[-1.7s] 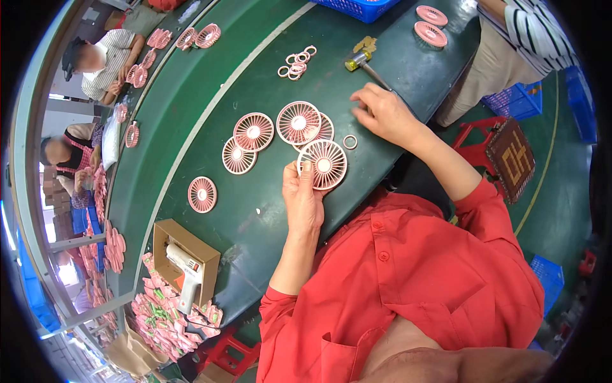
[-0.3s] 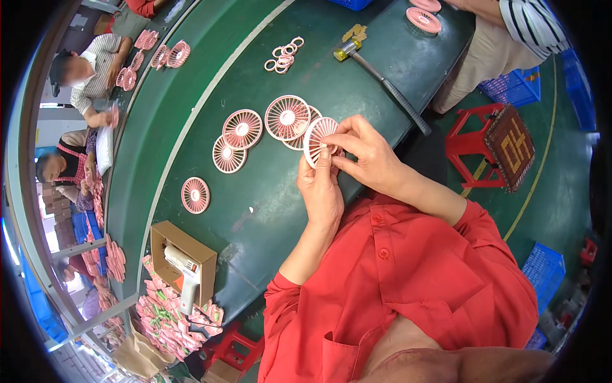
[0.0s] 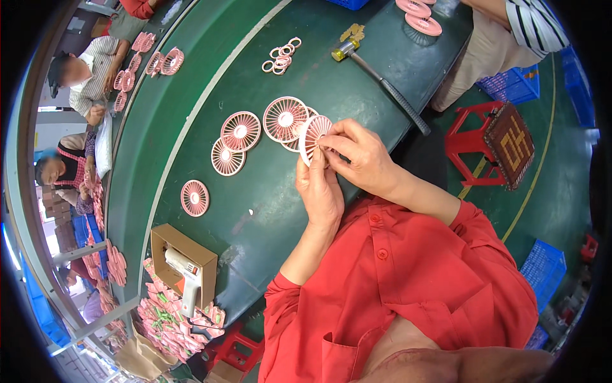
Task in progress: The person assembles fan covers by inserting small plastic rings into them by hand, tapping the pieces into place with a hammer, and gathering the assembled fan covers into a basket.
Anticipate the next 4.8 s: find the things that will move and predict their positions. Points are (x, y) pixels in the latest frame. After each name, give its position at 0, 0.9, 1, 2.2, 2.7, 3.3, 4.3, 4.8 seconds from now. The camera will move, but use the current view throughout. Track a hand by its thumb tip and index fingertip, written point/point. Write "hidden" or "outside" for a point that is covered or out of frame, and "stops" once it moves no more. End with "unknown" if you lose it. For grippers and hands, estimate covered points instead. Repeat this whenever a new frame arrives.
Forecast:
pink round fan cover: (318, 141) (319, 147) (318, 148) (317, 158) (300, 167) (302, 165) (205, 223) (210, 228)
small pink plastic ring: (322, 144) (329, 143) (325, 147) (318, 158) (305, 168) (306, 166) hidden hidden
small pink plastic ring: (295, 42) (295, 42) (295, 42) (295, 42) (295, 42) (295, 42) (294, 42) (310, 76)
left hand: (314, 150)/(317, 139) (308, 155)/(312, 140) (308, 157)/(312, 140) (314, 163)/(316, 160) (288, 172)/(298, 165) (294, 174)/(301, 167) (218, 232)/(205, 224) (302, 137)/(286, 123)
right hand: (329, 154)/(322, 140) (328, 154)/(325, 139) (327, 154)/(323, 140) (325, 169)/(319, 156) (309, 174)/(304, 163) (310, 173)/(305, 161) (302, 48)/(295, 40) (312, 72)/(316, 73)

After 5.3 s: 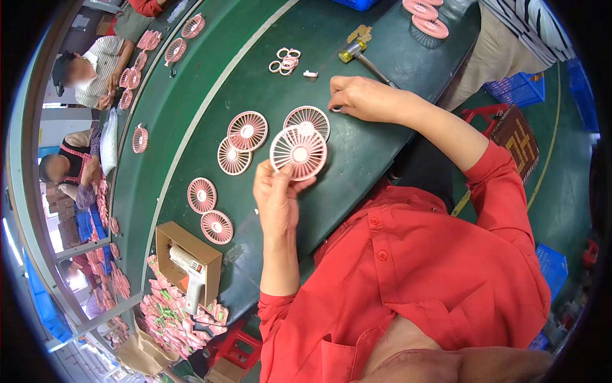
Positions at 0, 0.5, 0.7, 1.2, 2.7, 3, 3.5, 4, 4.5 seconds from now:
pink round fan cover: (298, 153) (313, 157) (316, 152) (317, 154) (286, 169) (255, 197) (244, 221) stops
pink round fan cover: (307, 127) (307, 127) (307, 127) (307, 127) (307, 127) (307, 127) (307, 127) (299, 144) (311, 147)
small pink plastic ring: (337, 107) (331, 115) (324, 149) (324, 153) (292, 167) hidden hidden hidden hidden
small pink plastic ring: (310, 74) (310, 74) (310, 74) (310, 74) (310, 74) (310, 74) (307, 89) (333, 93) (316, 142)
left hand: (286, 164)/(283, 158) (306, 166)/(311, 157) (316, 164)/(315, 149) (319, 166)/(314, 158) (287, 166)/(289, 168) (263, 195)/(257, 189) (309, 173)/(291, 154) (297, 154)/(289, 153) (303, 156)/(309, 146)
right hand: (343, 115)/(333, 108) (337, 124)/(329, 111) (329, 156)/(322, 141) (327, 158)/(324, 146) (304, 173)/(294, 159) (298, 137)/(293, 127) (307, 87)/(312, 85) (338, 98)/(325, 92) (323, 145)/(314, 131)

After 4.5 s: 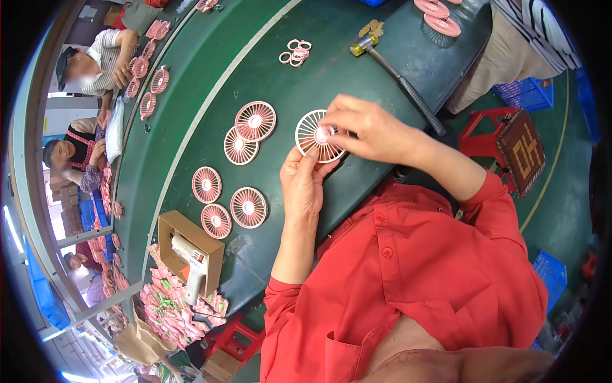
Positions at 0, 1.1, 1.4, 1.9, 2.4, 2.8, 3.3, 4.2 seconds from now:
pink round fan cover: (321, 136) (312, 150) (283, 171) (276, 185) stops
pink round fan cover: (255, 121) (255, 121) (255, 121) (256, 121) (311, 123) (325, 128) (320, 134) (235, 90)
small pink plastic ring: (326, 132) (314, 151) hidden hidden hidden hidden hidden hidden
small pink plastic ring: hidden hidden hidden (306, 46) (324, 109) (333, 126) (323, 134) hidden
left hand: (312, 147)/(318, 137) (307, 152)/(309, 149) (289, 181)/(281, 172) (264, 147)/(255, 131) (298, 129)/(296, 123) (318, 139)/(324, 126) (324, 154)/(318, 139) (237, 103)/(234, 94)
right hand: (332, 135)/(325, 122) (319, 158)/(316, 150) (309, 84)/(308, 79) (308, 53)/(309, 49) (332, 118)/(320, 102) (335, 133)/(331, 119) (329, 142)/(323, 126) (311, 52)/(299, 34)

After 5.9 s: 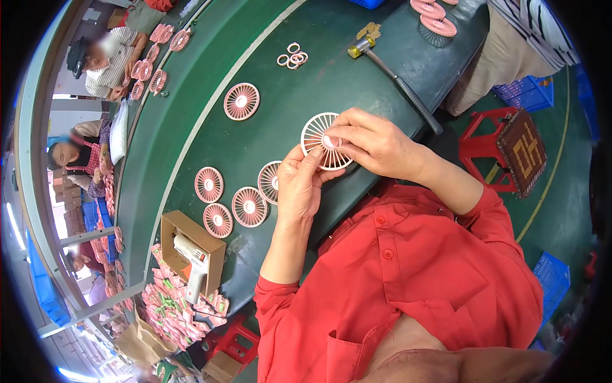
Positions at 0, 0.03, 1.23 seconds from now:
right hand: (339, 147)/(331, 132) (339, 148)/(330, 133) (336, 154)/(335, 150)

